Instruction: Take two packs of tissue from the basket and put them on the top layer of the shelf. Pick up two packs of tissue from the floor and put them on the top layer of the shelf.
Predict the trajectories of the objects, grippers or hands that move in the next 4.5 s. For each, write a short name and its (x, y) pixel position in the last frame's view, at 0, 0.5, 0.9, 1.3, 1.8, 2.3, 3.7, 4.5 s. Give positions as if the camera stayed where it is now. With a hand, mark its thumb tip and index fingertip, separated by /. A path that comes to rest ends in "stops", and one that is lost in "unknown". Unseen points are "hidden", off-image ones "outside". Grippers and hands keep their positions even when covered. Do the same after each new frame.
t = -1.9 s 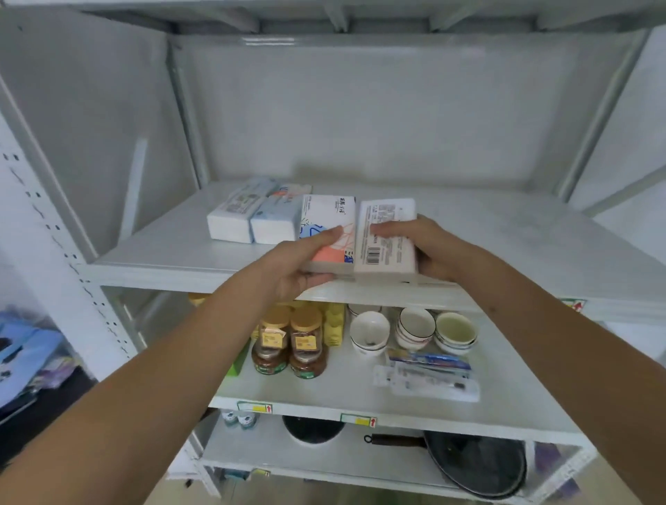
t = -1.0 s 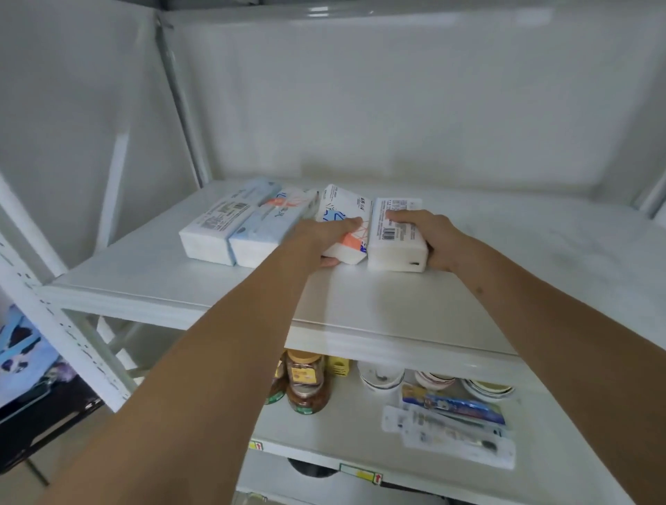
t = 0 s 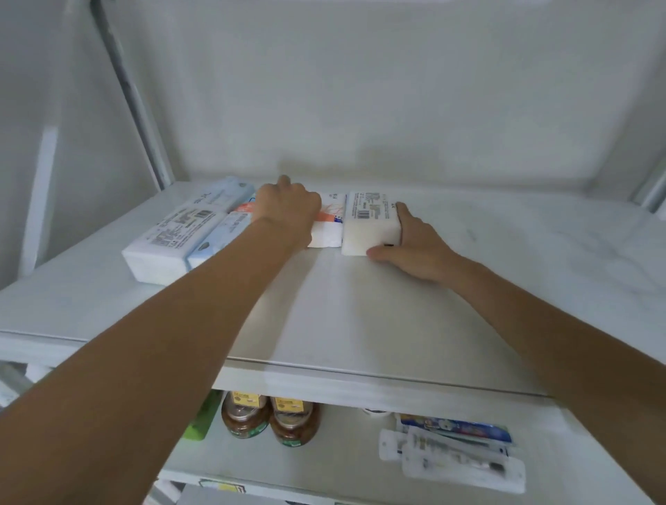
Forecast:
left hand: (297, 225)/(302, 206) (304, 247)/(294, 213) (288, 359)/(289, 316) outside outside outside outside outside
right hand: (371, 252)/(393, 208) (366, 261)/(398, 228) (373, 334)/(382, 319) outside outside outside outside outside

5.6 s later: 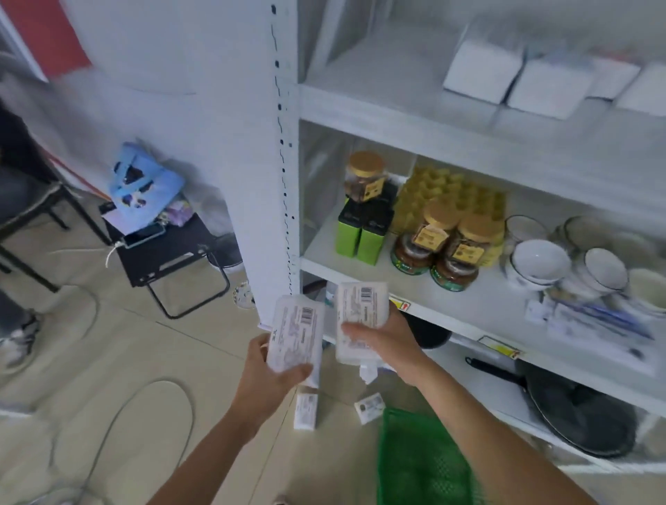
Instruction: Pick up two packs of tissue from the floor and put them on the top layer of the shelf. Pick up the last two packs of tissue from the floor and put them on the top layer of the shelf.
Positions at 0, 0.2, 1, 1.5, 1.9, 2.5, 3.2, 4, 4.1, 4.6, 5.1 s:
white tissue pack with barcode: (297, 335) (321, 297) outside (663, 98) (646, 105) (623, 92) stops
white tissue pack with loose wrapper end: (362, 321) (407, 281) outside outside outside outside outside stops
left hand: (309, 370)/(276, 339) (332, 332)/(298, 297) outside/(637, 127) outside/(646, 104) (634, 140)/(616, 116) (607, 121)/(577, 107) (438, 226)/(425, 194) (316, 393)/(308, 375) (319, 400)/(311, 385) (319, 414)/(309, 419) (312, 418)/(295, 412)
right hand: (343, 330)/(352, 306) (383, 292)/(396, 268) outside outside outside (661, 135)/outside (620, 223)/(649, 200) (357, 414)/(380, 401) (352, 412)/(373, 400) (350, 422)/(361, 420) (356, 399)/(387, 410)

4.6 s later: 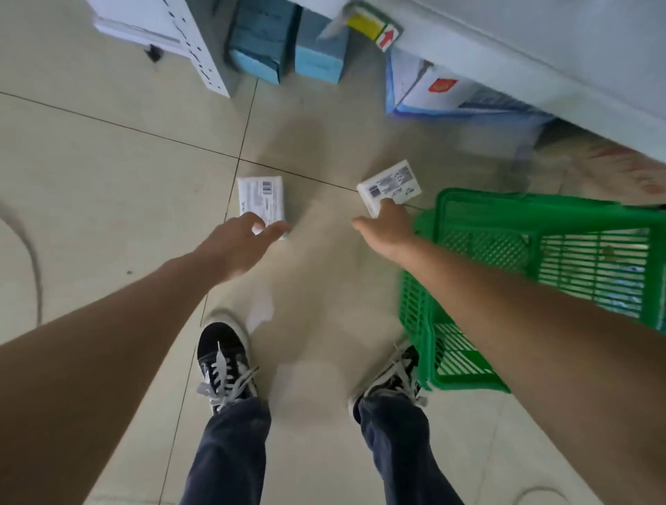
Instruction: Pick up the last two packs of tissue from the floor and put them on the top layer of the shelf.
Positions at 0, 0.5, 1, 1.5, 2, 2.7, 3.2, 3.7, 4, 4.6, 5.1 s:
white tissue pack with pale blue edge: (261, 202) (262, 203) (268, 208) (282, 228) (259, 231) hidden hidden hidden hidden hidden hidden
white tissue pack with orange end: (389, 187) (393, 179) (366, 224) (349, 221) (337, 229) hidden hidden hidden hidden hidden hidden
left hand: (285, 218)/(266, 225) (277, 218)/(242, 209) (284, 224)/(255, 218) (297, 247)/(264, 232) (275, 248)/(263, 238) unknown
right hand: (360, 221)/(380, 214) (364, 172)/(422, 187) (389, 218)/(375, 225) (335, 212)/(363, 203) (320, 227)/(333, 215) unknown

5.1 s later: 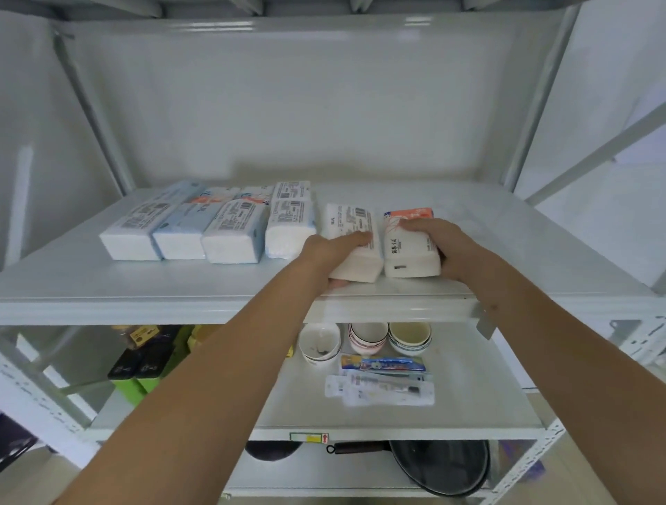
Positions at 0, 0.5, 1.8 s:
white tissue pack with pale blue edge: (352, 242) (330, 248) (333, 228)
white tissue pack with orange end: (410, 243) (392, 246) (377, 222)
left hand: (372, 236)/(355, 242) (334, 268)/(306, 245) (332, 246)/(310, 216)
right hand: (399, 227)/(399, 227) (373, 242)/(391, 230) (363, 232)/(382, 200)

